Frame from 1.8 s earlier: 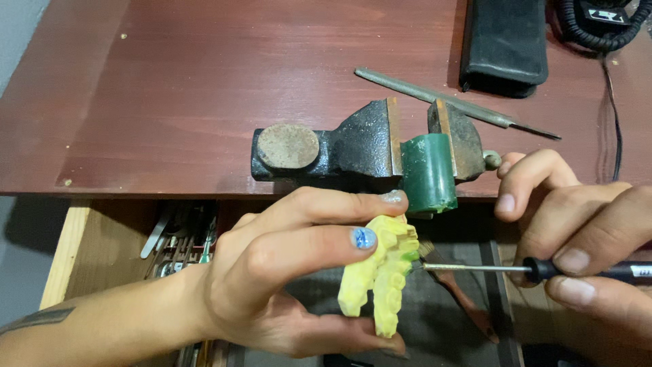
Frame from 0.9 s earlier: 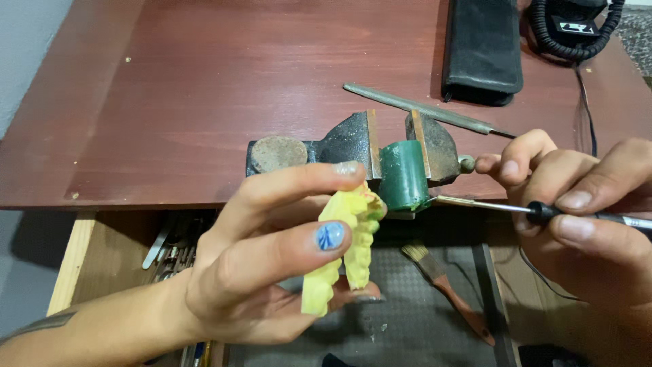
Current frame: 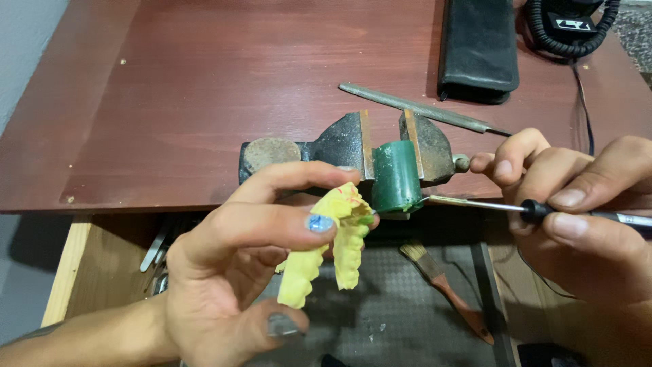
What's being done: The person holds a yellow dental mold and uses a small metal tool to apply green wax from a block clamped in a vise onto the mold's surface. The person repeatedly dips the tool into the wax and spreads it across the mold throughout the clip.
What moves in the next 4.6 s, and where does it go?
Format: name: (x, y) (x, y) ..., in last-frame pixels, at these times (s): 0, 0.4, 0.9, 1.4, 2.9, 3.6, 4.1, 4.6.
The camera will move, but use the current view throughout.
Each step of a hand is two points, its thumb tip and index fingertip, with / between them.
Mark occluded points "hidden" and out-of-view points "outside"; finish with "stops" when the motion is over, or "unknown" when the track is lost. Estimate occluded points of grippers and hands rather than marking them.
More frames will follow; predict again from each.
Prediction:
yellow dental mold: (328, 234) (335, 247) (342, 281) (342, 275) (358, 257) stops
black-handled metal wax pen: (531, 210) (529, 213) (528, 212) (528, 213) (509, 243) stops
left hand: (297, 315)/(316, 232) (291, 324)/(323, 265) (306, 350)/(350, 242) (331, 347)/(342, 237) (330, 343)/(338, 230) (325, 344)/(338, 230) (328, 343)/(340, 230) (331, 342)/(338, 231)
right hand: (563, 223)/(574, 205) (559, 227)/(574, 208) (558, 223)/(574, 206) (560, 222)/(576, 208) (529, 249)/(548, 235) (533, 251)/(549, 238) (531, 249)/(543, 235) (533, 255)/(547, 237)

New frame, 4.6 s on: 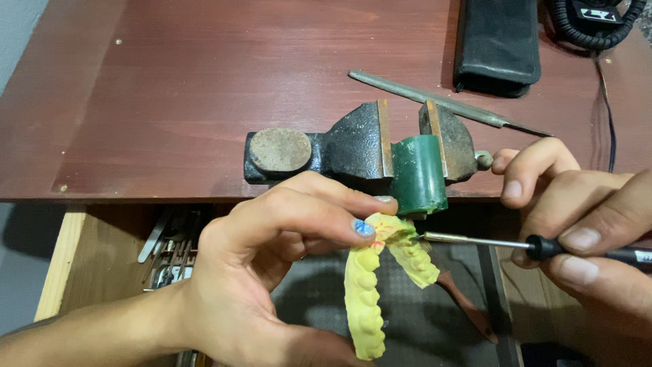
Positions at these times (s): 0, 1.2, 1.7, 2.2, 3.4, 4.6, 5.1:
black-handled metal wax pen: (536, 248) (563, 226) stops
right hand: (566, 262)/(585, 244) (589, 246)/(608, 227) (587, 239)/(610, 224) stops

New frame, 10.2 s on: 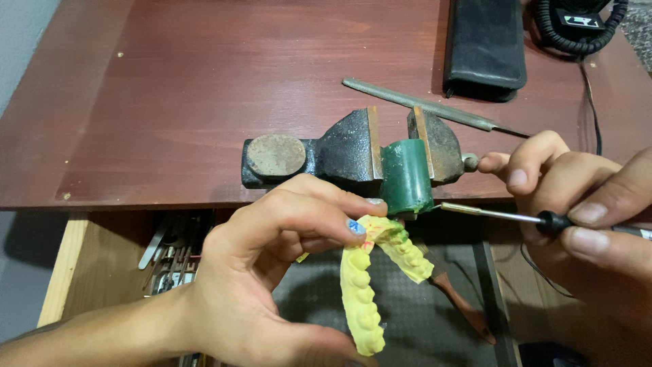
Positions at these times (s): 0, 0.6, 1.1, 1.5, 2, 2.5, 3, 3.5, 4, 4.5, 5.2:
black-handled metal wax pen: (547, 222) (532, 250) (525, 247) (523, 247) (528, 247) (522, 246) stops
right hand: (568, 235)/(588, 220) (551, 263)/(573, 246) (546, 258)/(567, 244) (547, 259)/(567, 245) (547, 252)/(568, 248) (544, 257)/(564, 243) (542, 260)/(564, 245) (547, 258)/(564, 245) stops

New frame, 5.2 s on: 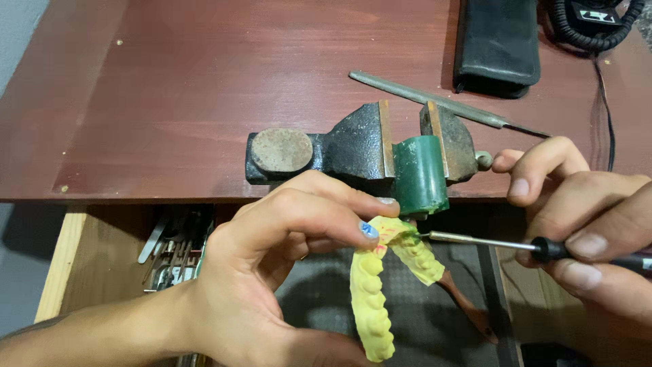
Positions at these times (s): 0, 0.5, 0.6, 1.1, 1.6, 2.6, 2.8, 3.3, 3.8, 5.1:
black-handled metal wax pen: (541, 249) (544, 248) (541, 248) (575, 227) (563, 219) (554, 224) stops
left hand: (358, 363)/(365, 237) (361, 366)/(366, 239) outside/(367, 238) outside/(367, 237) (369, 365)/(373, 201) (367, 366)/(376, 216) (365, 365)/(377, 209) outside/(378, 223) stops
right hand: (566, 262)/(587, 251) (565, 261)/(589, 248) (563, 261)/(587, 248) (601, 243)/(619, 226) (592, 234)/(613, 215) (583, 243)/(606, 218) (581, 236)/(600, 219) (584, 237)/(602, 218) (580, 241)/(610, 221) (580, 237)/(602, 219)

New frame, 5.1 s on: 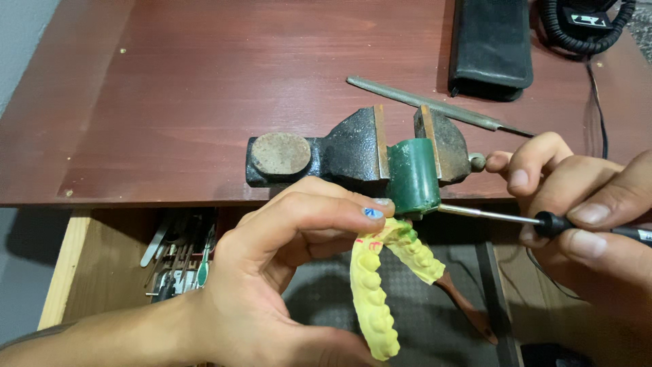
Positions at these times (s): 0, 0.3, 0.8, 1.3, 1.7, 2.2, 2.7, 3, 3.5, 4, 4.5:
black-handled metal wax pen: (545, 223) (547, 223) (543, 223) (544, 223) (546, 224) (539, 251) (531, 249) stops
right hand: (572, 235)/(591, 217) (573, 239)/(593, 219) (573, 236)/(593, 215) (572, 235)/(593, 219) (572, 238)/(592, 221) (564, 267)/(588, 253) (555, 262)/(577, 247) stops

